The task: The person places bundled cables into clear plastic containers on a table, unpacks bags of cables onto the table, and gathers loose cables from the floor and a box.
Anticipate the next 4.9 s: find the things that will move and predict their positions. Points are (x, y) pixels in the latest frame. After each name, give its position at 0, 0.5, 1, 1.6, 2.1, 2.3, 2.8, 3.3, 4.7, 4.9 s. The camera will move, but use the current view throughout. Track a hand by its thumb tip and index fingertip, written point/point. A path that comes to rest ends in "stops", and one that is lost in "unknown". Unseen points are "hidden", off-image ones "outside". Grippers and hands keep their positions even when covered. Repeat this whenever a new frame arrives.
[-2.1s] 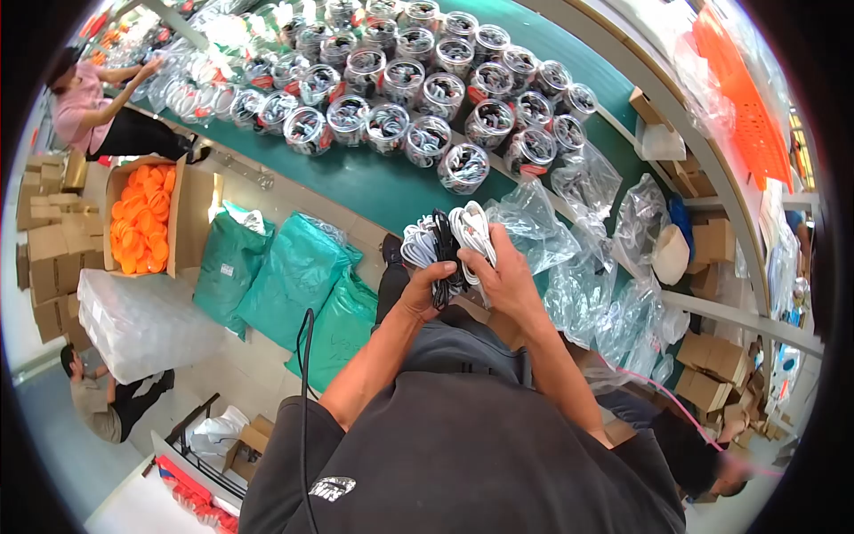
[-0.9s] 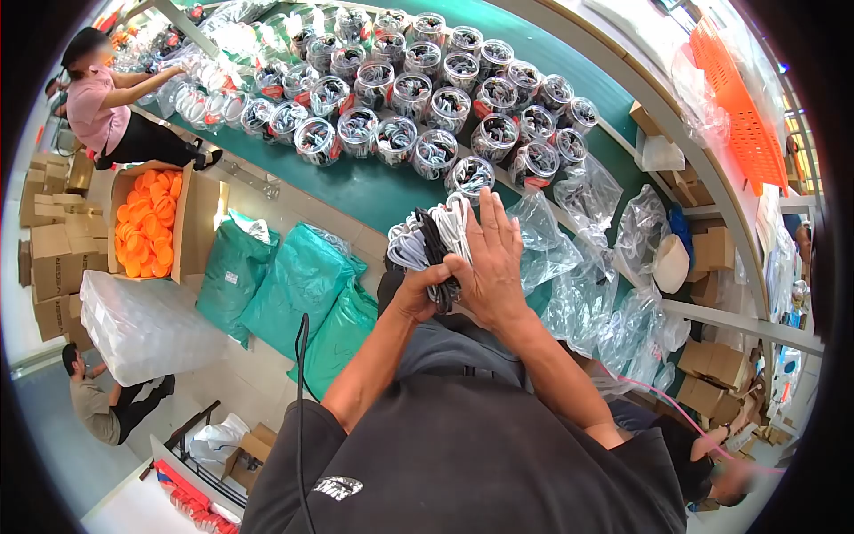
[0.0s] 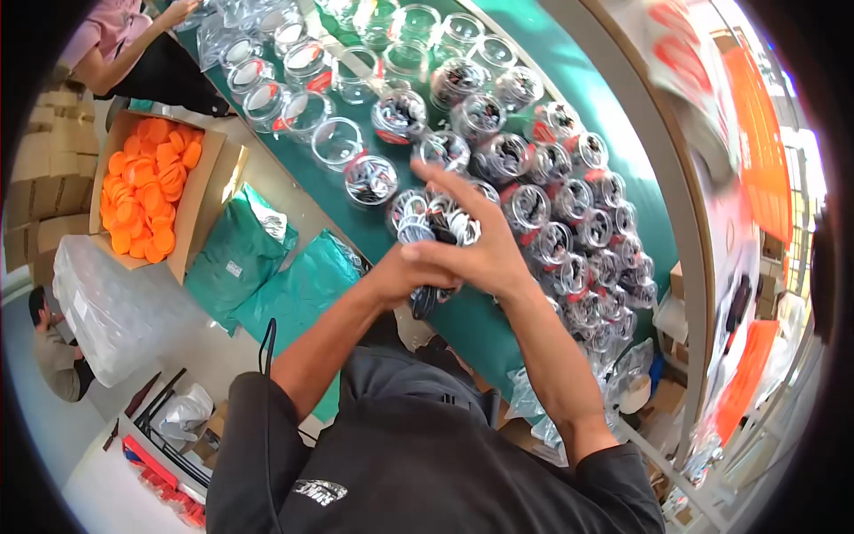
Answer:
bundle of white, black and grey cables: (435, 235) (342, 130) (329, 110) (325, 130) (325, 120) (325, 123) (321, 137) (330, 135) stops
left hand: (453, 280)/(460, 250) (344, 174)/(357, 144) (333, 149)/(300, 105) (321, 156)/(311, 123) (321, 161)/(313, 135) (323, 165)/(317, 144) (328, 164)/(307, 132) (336, 160)/(312, 126) (335, 156)/(326, 149) (335, 147)/(324, 126)
right hand: (413, 254)/(422, 168) (320, 147)/(321, 110) (326, 101)/(336, 83) (320, 140)/(314, 118) (311, 123)/(311, 100) (305, 121)/(311, 101) (318, 152)/(309, 104) (348, 135)/(332, 115) (348, 141)/(339, 134) (343, 141)/(334, 134)

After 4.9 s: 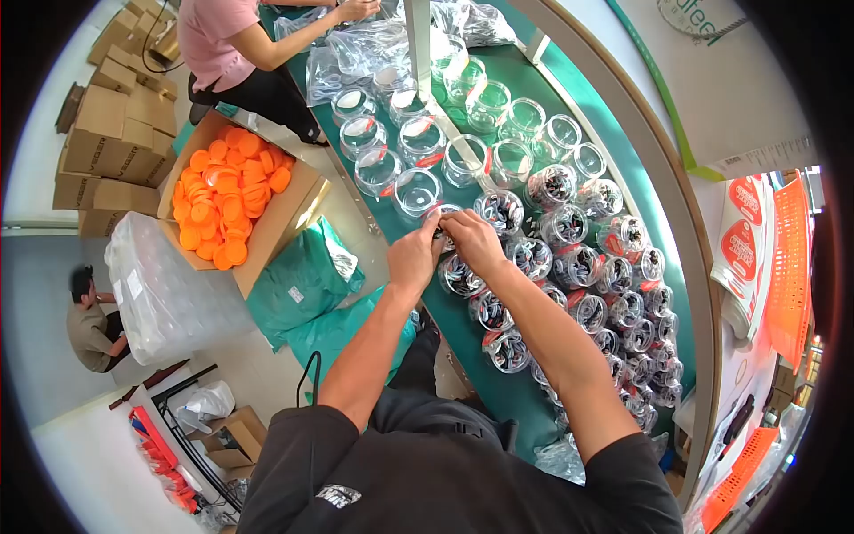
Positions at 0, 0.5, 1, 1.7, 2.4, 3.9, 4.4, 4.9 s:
clear plastic zip bag: hidden hidden hidden (570, 457) (563, 458) (569, 463) (570, 476) (562, 465)
white coiled cable: hidden hidden hidden hidden (572, 467) (577, 475) (563, 483) (563, 483)
left hand: (443, 238)/(437, 215) (442, 231)/(440, 226) (445, 259)/(440, 221) (552, 473)/(557, 456) (538, 441)/(541, 432) (563, 469)/(561, 462) (549, 510)/(559, 498) (519, 487)/(539, 475)
right hand: (451, 235)/(445, 227) (459, 229)/(457, 230) (524, 334)/(522, 324) (558, 471)/(555, 468) (571, 463)/(573, 457) (591, 470)/(603, 463) (560, 511)/(563, 508) outside

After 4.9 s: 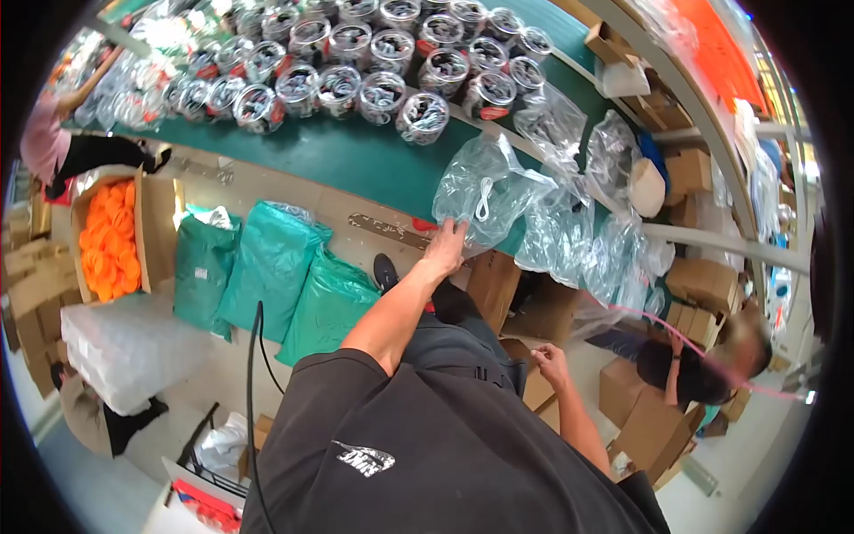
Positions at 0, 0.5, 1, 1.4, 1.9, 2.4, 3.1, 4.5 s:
clear plastic zip bag: (486, 194) (493, 193) (485, 197) (446, 220) (454, 254) (542, 312) hidden hidden
white coiled cable: (483, 199) (483, 199) (494, 196) (512, 220) (493, 177) stops
clear plastic zip bag: (556, 234) (556, 234) (556, 234) (556, 234) (556, 234) (556, 234) (562, 223) (448, 274)
left hand: (458, 255)/(466, 222) (461, 228)/(459, 202) (461, 232)/(462, 225) (409, 243)/(406, 224) (448, 269)/(447, 259) (452, 303)/(450, 294) (549, 233)/(555, 212) (426, 289)/(422, 285)
right hand: (533, 351)/(535, 351) (527, 368)/(527, 369) (481, 203)/(489, 184) (517, 217)/(500, 205) (469, 254)/(472, 213) (546, 317)/(554, 315) (572, 201)/(586, 200) (557, 199)/(569, 205)

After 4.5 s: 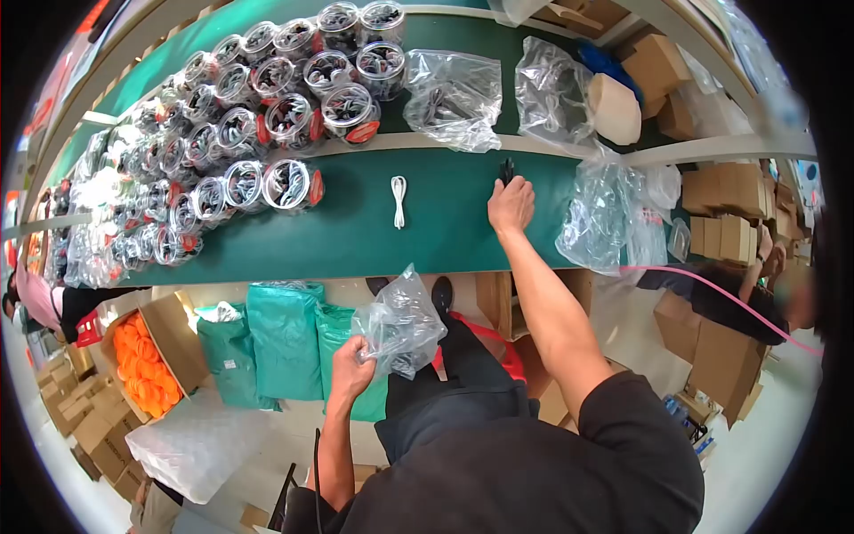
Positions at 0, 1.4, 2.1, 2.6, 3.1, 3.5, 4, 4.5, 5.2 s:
clear plastic zip bag: (595, 214) (599, 202) (547, 315) hidden hidden hidden hidden hidden hidden
light blue coiled cable: hidden (560, 212) (587, 219) (610, 224) (598, 180) (584, 143) (534, 136) (567, 327) (605, 213)
clear plastic zip bag: (555, 93) (555, 93) (555, 93) (555, 93) (550, 96) (578, 96) (543, 104) (565, 308) hidden
pale grey coiled cable: hidden (560, 113) (560, 113) (560, 113) (552, 102) (572, 137) (526, 95) (555, 125) (554, 95)
left hand: (369, 356)/(363, 354) (577, 222)/(559, 219) (530, 340)/(524, 338) (482, 287)/(480, 274) (498, 205)/(494, 191) (576, 138)/(563, 134) (531, 88)/(530, 93) (564, 126)/(545, 130) (559, 88)/(548, 75)
right hand: (496, 182)/(514, 183) (562, 223)/(573, 219) (541, 322)/(548, 320) (607, 217)/(612, 216) (539, 104)/(552, 107) (579, 142)/(584, 144) (542, 145)/(548, 133) (566, 331)/(569, 324) (607, 215)/(609, 209)

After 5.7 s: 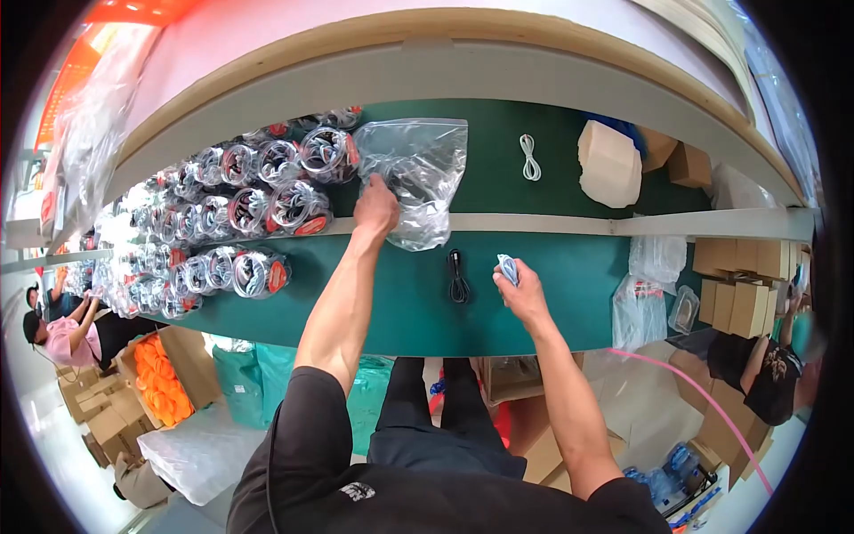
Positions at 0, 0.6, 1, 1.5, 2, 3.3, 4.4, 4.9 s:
black coiled cable: (458, 276) (458, 276) (458, 276) (458, 276) (456, 269) (491, 275) stops
light blue coiled cable: (508, 270) (483, 183) (479, 175) (563, 278) (566, 282) (566, 282) (569, 273) (571, 282)
clear plastic zip bag: (414, 176) (414, 179) (394, 231) (354, 310) (371, 318) (562, 395) hidden hidden
dark grey coiled cable: (380, 190) (352, 207) (326, 225) (256, 361) (297, 347) (433, 146) (438, 156) (438, 156)
left hand: (386, 192)/(374, 185) (390, 207)/(374, 200) (343, 231)/(344, 230) (293, 347)/(279, 355) (333, 345)/(316, 349) (437, 159)/(412, 148) (382, 421)/(385, 410) (353, 412)/(352, 408)
right hand: (497, 275)/(500, 275) (475, 186)/(479, 171) (467, 178)/(483, 166) (554, 286)/(573, 273) (448, 287)/(465, 270) (567, 399)/(571, 393) (558, 274)/(573, 264) (351, 374)/(352, 368)

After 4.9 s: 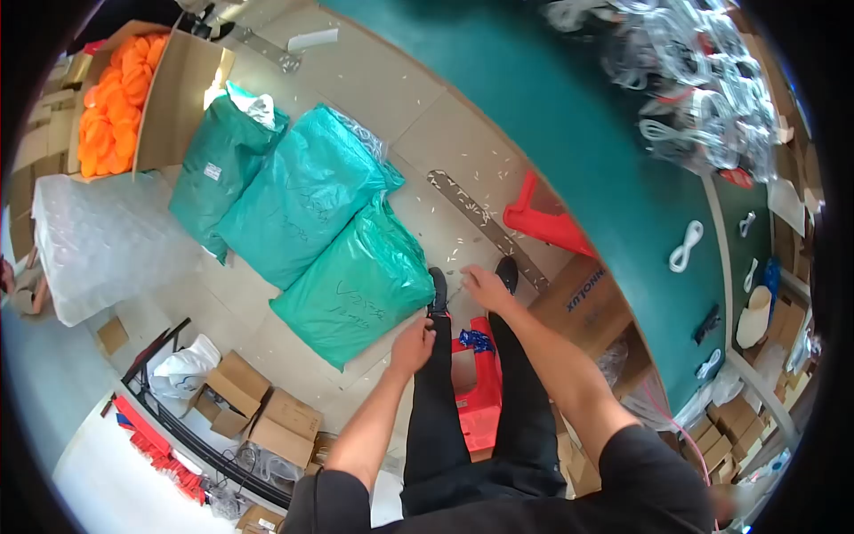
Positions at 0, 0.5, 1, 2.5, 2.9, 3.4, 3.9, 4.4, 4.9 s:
green plastic sack: (358, 284) (358, 278) (352, 282) (376, 273) stops
clear bag full of grey cables: hidden hidden hidden (683, 378) (710, 337) (714, 332) (715, 333) (741, 345) (727, 325)
left hand: (432, 333)/(428, 324) (463, 341)/(459, 334) (471, 331)/(467, 320) (700, 380)/(701, 329) (710, 309)/(718, 263) (693, 345)/(720, 312) (741, 279)/(749, 261) (764, 304)/(750, 311) (720, 306)/(723, 295)
right hand: (463, 278)/(463, 269) (405, 230)/(404, 226) (384, 276)/(383, 263) (713, 373)/(705, 358) (718, 340)/(735, 326) (722, 333)/(725, 335) (737, 279)/(746, 267) (757, 308)/(752, 308) (759, 293)/(762, 295)

